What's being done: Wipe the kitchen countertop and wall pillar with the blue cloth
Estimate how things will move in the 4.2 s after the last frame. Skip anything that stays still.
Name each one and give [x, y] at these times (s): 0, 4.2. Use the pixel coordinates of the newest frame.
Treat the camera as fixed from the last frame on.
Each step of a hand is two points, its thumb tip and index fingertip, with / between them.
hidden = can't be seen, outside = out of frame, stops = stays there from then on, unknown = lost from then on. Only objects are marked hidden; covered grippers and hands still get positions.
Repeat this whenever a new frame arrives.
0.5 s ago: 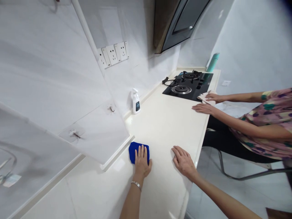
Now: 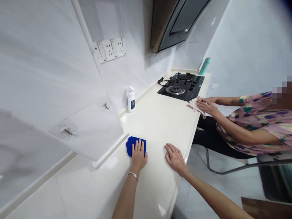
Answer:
blue cloth: [136, 147] [171, 159]
left hand: [145, 152]/[143, 141] [131, 161]/[128, 150]
right hand: [168, 153]/[164, 146] [169, 162]/[163, 151]

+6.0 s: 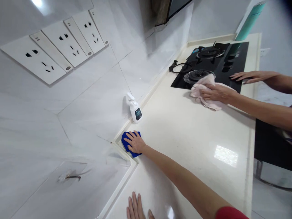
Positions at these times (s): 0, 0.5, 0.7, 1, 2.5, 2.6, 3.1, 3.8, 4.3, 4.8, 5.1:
blue cloth: [131, 144] [129, 145] [129, 145] [130, 146] outside outside outside outside outside outside outside
right hand: [127, 147]/[124, 139] [124, 148]/[120, 144] [122, 147]/[119, 143] [125, 150]/[121, 146] outside/[158, 216] outside outside outside outside outside outside

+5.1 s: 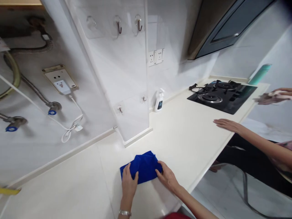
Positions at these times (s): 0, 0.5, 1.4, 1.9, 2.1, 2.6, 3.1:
blue cloth: [141, 168] [141, 168] [141, 169] [139, 173] [138, 174] [150, 170] [149, 167]
left hand: [135, 172]/[129, 164] [136, 168]/[134, 166] [127, 175]/[123, 168] [130, 178]/[122, 171] [119, 177]/[119, 174] [113, 183]/[113, 179] [113, 184]/[114, 178]
right hand: [157, 170]/[157, 162] [157, 170]/[155, 164] [159, 169]/[157, 165] [153, 167]/[154, 165] [153, 167]/[155, 167] [164, 162]/[166, 163] [155, 167]/[152, 163]

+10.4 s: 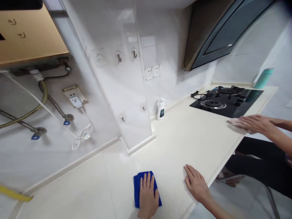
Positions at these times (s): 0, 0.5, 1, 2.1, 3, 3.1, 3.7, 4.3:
blue cloth: [146, 189] [144, 200] [111, 191] [110, 191] [120, 181] [119, 175] [119, 151] [120, 154]
left hand: [155, 191]/[153, 176] [149, 199]/[149, 185] [117, 183]/[114, 174] [116, 183]/[112, 175] [126, 176]/[124, 166] [125, 170]/[123, 162] [123, 148]/[122, 143] [124, 151]/[123, 146]
right hand: [188, 178]/[184, 167] [188, 178]/[184, 169] [201, 136]/[202, 128] [185, 162]/[182, 157] [168, 143]/[169, 138] [166, 149]/[167, 143] [176, 168]/[172, 160] [175, 165]/[170, 159]

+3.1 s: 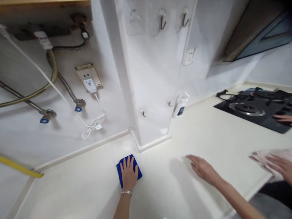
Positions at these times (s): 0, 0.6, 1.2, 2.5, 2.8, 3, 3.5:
blue cloth: [129, 170] [128, 144] [129, 148] [146, 199] [147, 200] stops
left hand: [135, 166]/[133, 157] [133, 141]/[132, 136] [134, 145]/[133, 139] outside outside outside outside
right hand: [191, 155]/[192, 147] [193, 174]/[188, 165] [193, 172]/[187, 163] [146, 207]/[136, 197] [147, 212]/[136, 199] [149, 213]/[137, 198] [147, 212]/[138, 193]

